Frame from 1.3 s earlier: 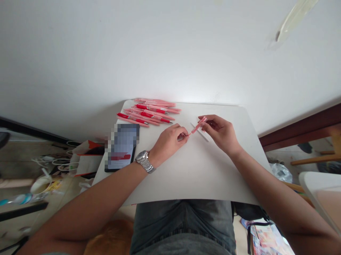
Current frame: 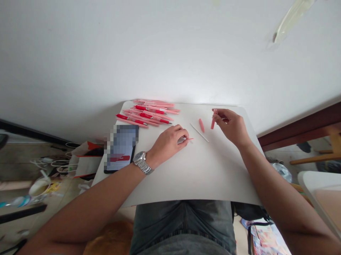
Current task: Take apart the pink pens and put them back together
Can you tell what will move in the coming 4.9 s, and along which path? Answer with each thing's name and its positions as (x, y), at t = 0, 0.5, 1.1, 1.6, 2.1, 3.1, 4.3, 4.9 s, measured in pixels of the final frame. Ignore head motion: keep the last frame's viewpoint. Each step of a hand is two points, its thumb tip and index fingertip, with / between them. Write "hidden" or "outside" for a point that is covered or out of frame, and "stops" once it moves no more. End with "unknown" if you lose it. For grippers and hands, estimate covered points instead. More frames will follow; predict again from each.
thin pink pen plunger: (190, 139) (187, 137) (185, 137) (183, 135) (182, 136) hidden hidden hidden
left hand: (187, 141)/(188, 140) (187, 137)/(185, 138) (184, 137)/(183, 138) (181, 135)/(180, 137) (179, 134)/(183, 137) (182, 138)/(184, 132) stops
right hand: (215, 115)/(212, 113) (206, 121)/(207, 122) (207, 123)/(206, 121) (191, 142)/(193, 142) (191, 137)/(194, 140) (196, 139)/(193, 133) (203, 134)/(206, 135) (196, 139)/(201, 143)

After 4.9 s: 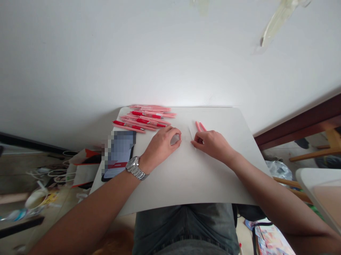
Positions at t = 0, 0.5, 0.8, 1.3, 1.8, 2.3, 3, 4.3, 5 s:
pink pen grip section: (198, 127) (198, 127) (198, 128) (198, 129) (196, 129) (195, 132) (192, 135) stops
right hand: (194, 142)/(199, 145) (203, 129)/(203, 130) (203, 133)/(199, 131) (201, 133)/(196, 128) (200, 135)/(195, 120) (199, 139)/(192, 123) (201, 133)/(196, 123) (198, 135)/(196, 133) (205, 126)/(204, 123)

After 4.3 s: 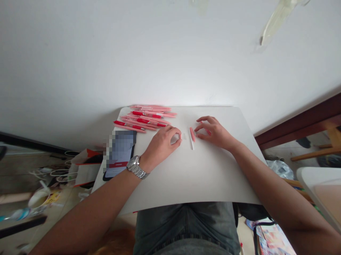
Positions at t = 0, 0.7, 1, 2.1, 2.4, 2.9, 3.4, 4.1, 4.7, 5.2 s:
left hand: (179, 139)/(181, 137) (179, 139)/(180, 137) (180, 139)/(179, 137) (180, 138)/(180, 137) (179, 138)/(180, 137) (178, 137)/(181, 137) (177, 137)/(181, 136) (177, 138)/(182, 138) (175, 135)/(177, 137) (175, 134)/(177, 135)
right hand: (199, 135)/(196, 133) (205, 126)/(204, 122) (204, 127)/(203, 124) (206, 125)/(210, 126) (206, 126)/(210, 127) (206, 125)/(209, 127) (203, 127)/(205, 129) (191, 138)/(186, 134) (189, 139)/(186, 136) (189, 139)/(188, 138)

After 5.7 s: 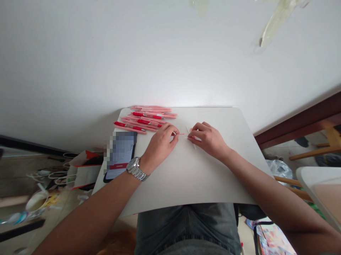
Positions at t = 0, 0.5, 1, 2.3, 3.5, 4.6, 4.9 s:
thin pink pen plunger: (181, 134) (182, 132) (185, 131) (187, 136) stops
small white pen click cam: (188, 137) (191, 132) (193, 130) (191, 135) stops
left hand: (176, 135)/(179, 136) (177, 134)/(180, 134) (181, 133)/(183, 133) (186, 138)/(187, 137) (187, 139)/(186, 137) (183, 137)/(184, 137) (184, 137)/(184, 137)
right hand: (190, 138)/(189, 139) (195, 133)/(195, 134) (197, 132)/(198, 132) (196, 138)/(195, 136) (194, 140)/(193, 138) (202, 126)/(202, 126) (204, 128)/(207, 127)

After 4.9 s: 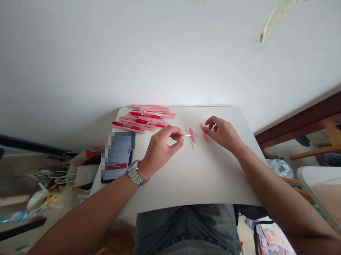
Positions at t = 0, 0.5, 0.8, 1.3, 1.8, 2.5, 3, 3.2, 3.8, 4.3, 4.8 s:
pink pen barrel with clip: (204, 132) (204, 130) (205, 129) (202, 128) (192, 133) (191, 136) (190, 136) (189, 136) (192, 135) (197, 128) (197, 128)
left hand: (183, 137)/(182, 137) (183, 137)/(182, 137) (183, 137)/(183, 137) (182, 137)/(182, 137) (182, 136)/(182, 135) (183, 137)/(184, 137) (185, 138)/(185, 136) (184, 138)/(187, 134) (186, 140)/(190, 131) (184, 139)/(191, 133) (185, 138)/(190, 134)
right hand: (203, 127)/(207, 127) (205, 132)/(205, 127) (206, 132)/(205, 126) (202, 127)/(208, 120) (198, 134)/(194, 132) (198, 138)/(193, 135) (195, 139)/(192, 136) (195, 140)/(191, 137) (195, 139)/(193, 137) (200, 130)/(199, 117) (199, 133)/(200, 124)

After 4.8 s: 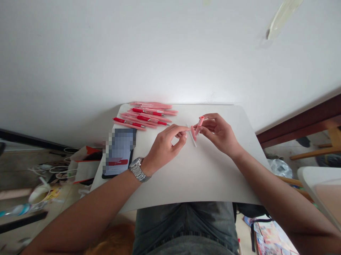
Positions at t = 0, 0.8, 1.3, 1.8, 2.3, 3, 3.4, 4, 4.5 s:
pink pen barrel with clip: (199, 126) (196, 135) (205, 125) (211, 117) (208, 121) (209, 120) (201, 127) (195, 132) (194, 133)
left hand: (186, 136)/(192, 132) (193, 141)/(192, 136) (188, 136)/(188, 133) (186, 134)/(187, 133) (186, 134)/(187, 133) (186, 134)/(188, 134) (188, 134)/(189, 134) (195, 139)/(194, 139) (192, 138)/(191, 136)
right hand: (201, 131)/(202, 122) (196, 141)/(195, 135) (209, 126)/(215, 117) (213, 117)/(217, 113) (208, 121)/(209, 117) (211, 118)/(218, 112) (205, 125)/(210, 118) (199, 131)/(201, 121) (198, 133)/(198, 129)

